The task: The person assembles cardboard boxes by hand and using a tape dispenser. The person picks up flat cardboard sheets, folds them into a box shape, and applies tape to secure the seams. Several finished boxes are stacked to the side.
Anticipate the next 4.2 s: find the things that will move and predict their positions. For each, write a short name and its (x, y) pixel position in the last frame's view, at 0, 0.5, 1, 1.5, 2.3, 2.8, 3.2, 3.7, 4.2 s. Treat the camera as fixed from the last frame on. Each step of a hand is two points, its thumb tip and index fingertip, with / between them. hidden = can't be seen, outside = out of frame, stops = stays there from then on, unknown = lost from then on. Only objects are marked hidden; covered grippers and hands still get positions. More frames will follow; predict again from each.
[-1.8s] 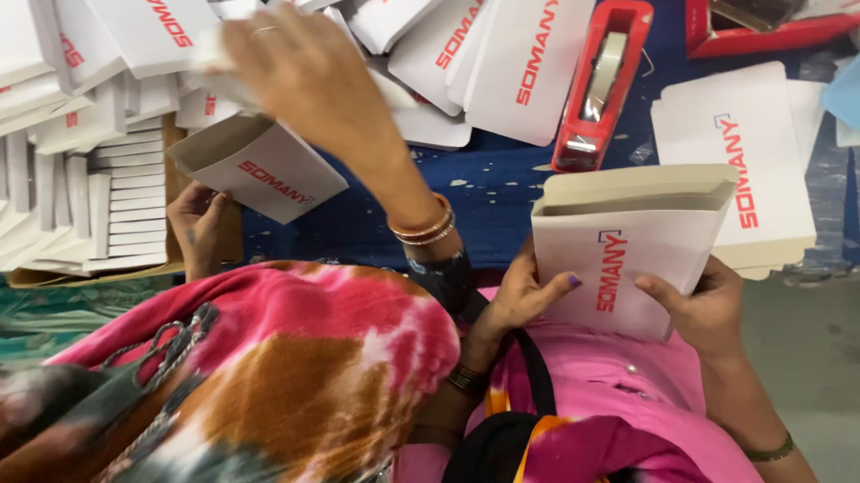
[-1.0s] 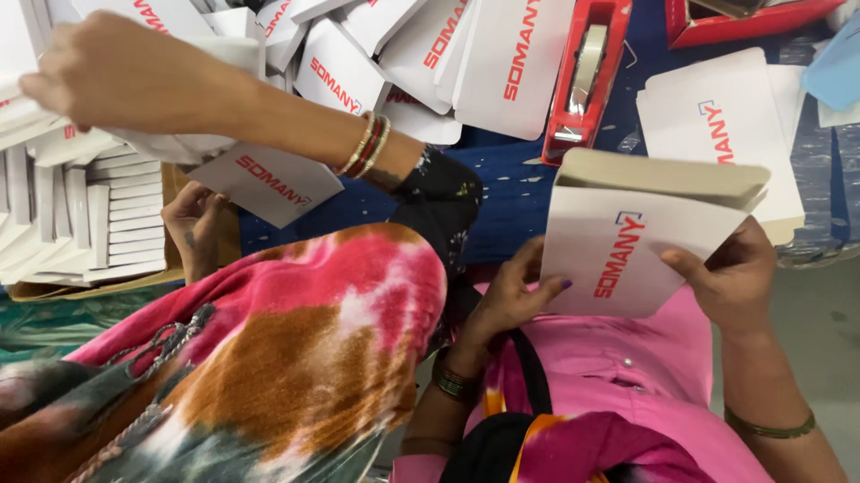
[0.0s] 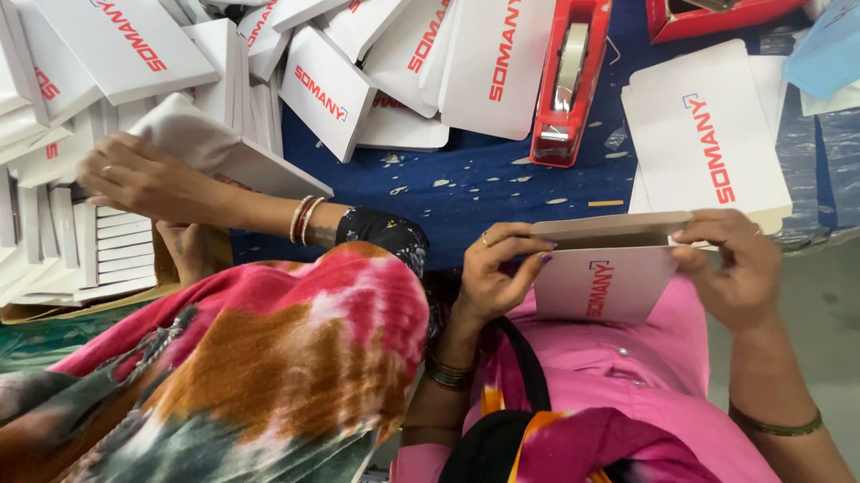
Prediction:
white SOMANY cardboard box: (607, 268) (624, 278) (632, 285) (651, 290) (640, 288) (614, 324) (568, 322) (605, 319) (605, 316)
red tape dispenser: (571, 78) (571, 78) (571, 78) (571, 78) (571, 78) (571, 78) (573, 75) (610, 70) (608, 52)
left hand: (547, 256)/(548, 243) (578, 267)/(577, 246) (591, 263)/(604, 245) (604, 278)/(627, 258) (595, 289)/(597, 273) (557, 315)/(548, 313) (542, 351)/(529, 350) (566, 338)/(561, 334) (567, 339)/(558, 334)
right hand: (674, 250)/(684, 244) (699, 261)/(699, 241) (708, 262)/(703, 254) (727, 279)/(722, 268) (675, 277)/(680, 268) (667, 187)/(679, 161) (559, 156)/(575, 120) (670, 80)/(663, 91) (671, 126)/(674, 137)

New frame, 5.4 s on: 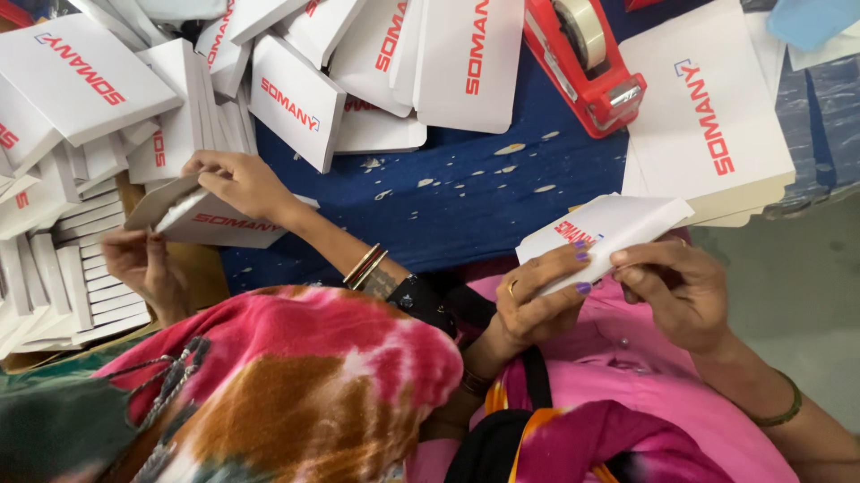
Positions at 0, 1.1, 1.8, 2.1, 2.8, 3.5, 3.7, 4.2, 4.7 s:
white SOMANY cardboard box: (605, 236) (600, 238) (564, 83) (464, 49) outside stops
white SOMANY cardboard box: (703, 114) (703, 114) (703, 114) (703, 114) (703, 114) (716, 144) (716, 148) (580, 206) (578, 231)
left hand: (588, 283)/(577, 287) (576, 274)/(577, 242) (508, 262)/(469, 226) (536, 281)/(513, 238) (599, 278)/(602, 256) (598, 275)/(599, 260) (595, 278)/(596, 263) (562, 264)/(564, 247) (562, 294)/(579, 246)
right hand: (633, 273)/(623, 262) (600, 255)/(677, 172) (592, 137)/(602, 114) unknown

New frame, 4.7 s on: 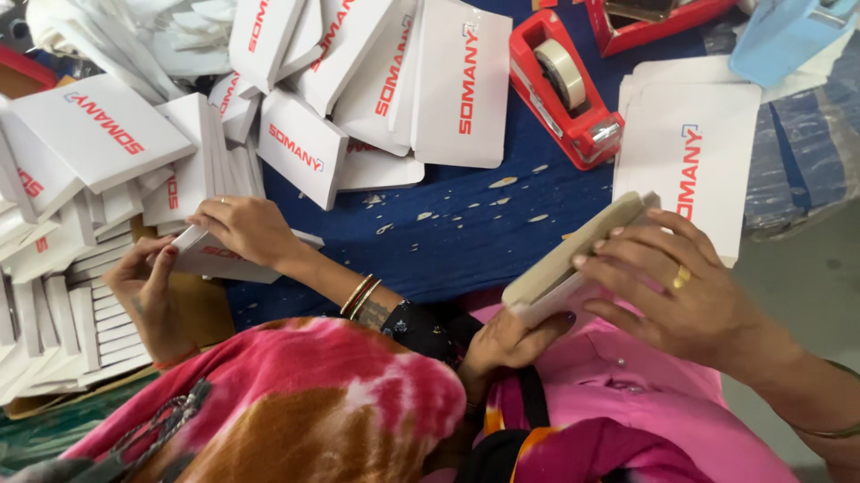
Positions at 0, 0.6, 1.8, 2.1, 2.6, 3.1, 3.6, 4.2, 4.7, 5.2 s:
white SOMANY cardboard box: (578, 262) (613, 303) (564, 255) (612, 263) (597, 246) (581, 244) (573, 242) (594, 256) (603, 243) (612, 262)
left hand: (564, 320)/(579, 274) (604, 360)/(626, 282) (547, 313)/(599, 232) (574, 297)/(603, 221) (608, 303)/(551, 206) (556, 262)/(557, 247) (555, 262)/(554, 247) (545, 255)/(538, 223) (554, 280)/(531, 228) (566, 267)/(529, 213)
right hand: (185, 216)/(192, 214) (625, 349)/(599, 325) (695, 277)/(661, 176) (685, 239)/(606, 213) (651, 261)/(601, 202) (623, 272)/(610, 205) (591, 267)/(597, 228) (611, 261)/(614, 242) (623, 260)/(649, 212) (655, 252)/(702, 206)

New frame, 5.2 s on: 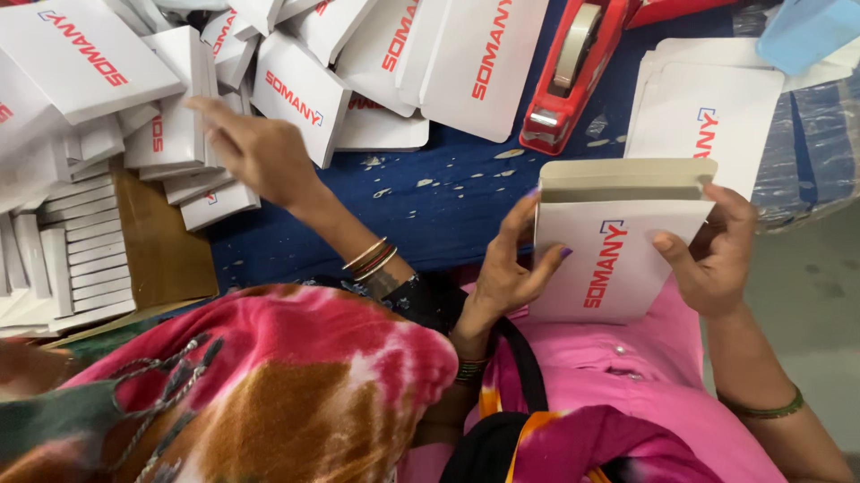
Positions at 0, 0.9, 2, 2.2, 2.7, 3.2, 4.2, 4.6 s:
white SOMANY cardboard box: (615, 246) (639, 262) (656, 284) (652, 288) (657, 287) (655, 292) (534, 260) (534, 258)
left hand: (564, 249)/(531, 190) (582, 238)/(574, 208) (613, 268)/(632, 249) (601, 278)/(627, 259) (608, 259)/(626, 245) (613, 272)/(638, 256) (499, 292)/(486, 298) (495, 288)/(484, 293)
right hand: (656, 238)/(709, 193) (730, 234)/(733, 228) (731, 270)/(729, 260) (727, 276)/(723, 262) (727, 268)/(717, 257) (723, 292)/(715, 276) (533, 158)/(564, 107) (588, 152)/(606, 100)

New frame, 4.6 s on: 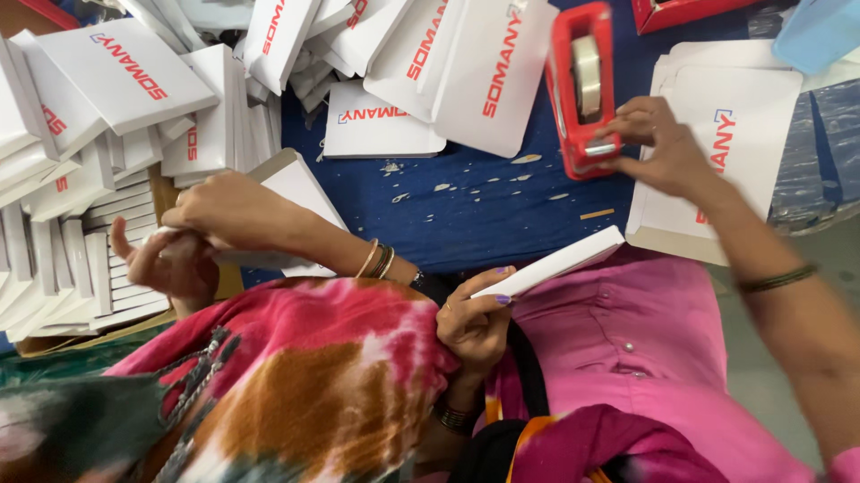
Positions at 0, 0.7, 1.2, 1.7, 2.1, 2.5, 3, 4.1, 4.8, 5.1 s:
white SOMANY cardboard box: (551, 264) (571, 277) (570, 275) (580, 280) (618, 257) (620, 265) (614, 269) (592, 296) (695, 175) (409, 50)
left hand: (513, 293)/(502, 298) (529, 301)/(523, 303) (524, 298)/(517, 296) (544, 285)/(538, 285) (575, 277)/(568, 279) (590, 303)/(593, 299) (587, 298)/(552, 292) (552, 313)/(578, 281) (516, 276)/(513, 238) (545, 297)/(528, 255)
right hand: (603, 159)/(620, 108) (625, 105)/(632, 114) (661, 149)/(659, 159) (687, 195)/(687, 197) (629, 295)/(628, 279) (634, 269)/(660, 215) (618, 269)/(677, 179) (614, 309)/(612, 291) (756, 195)/(739, 177) outside/(501, 11)

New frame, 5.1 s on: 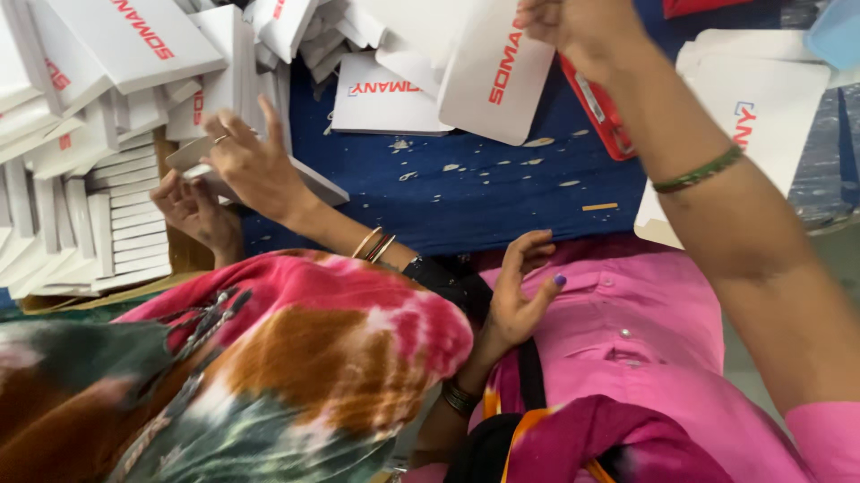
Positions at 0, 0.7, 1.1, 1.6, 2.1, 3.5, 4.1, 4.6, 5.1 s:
white SOMANY cardboard box: (437, 24) outside stops
flat white SOMANY box blank: (752, 141) (752, 141) (752, 141) (752, 141) (752, 141) (752, 141) (752, 141) (793, 141) outside
left hand: (557, 281)/(544, 238) (562, 265)/(552, 214) (557, 266)/(548, 221) (560, 262)/(550, 219) (514, 269)/(498, 236) (510, 260)/(489, 225) (507, 233)/(489, 191) (649, 151)/(698, 118) (616, 143)/(656, 128)
right hand: outside (578, 215)/(582, 202) (632, 255)/(653, 205) (704, 244)/(711, 177) (710, 243)/(728, 179) (702, 232)/(713, 178) (711, 238)/(724, 184) (815, 232)/(807, 194) outside

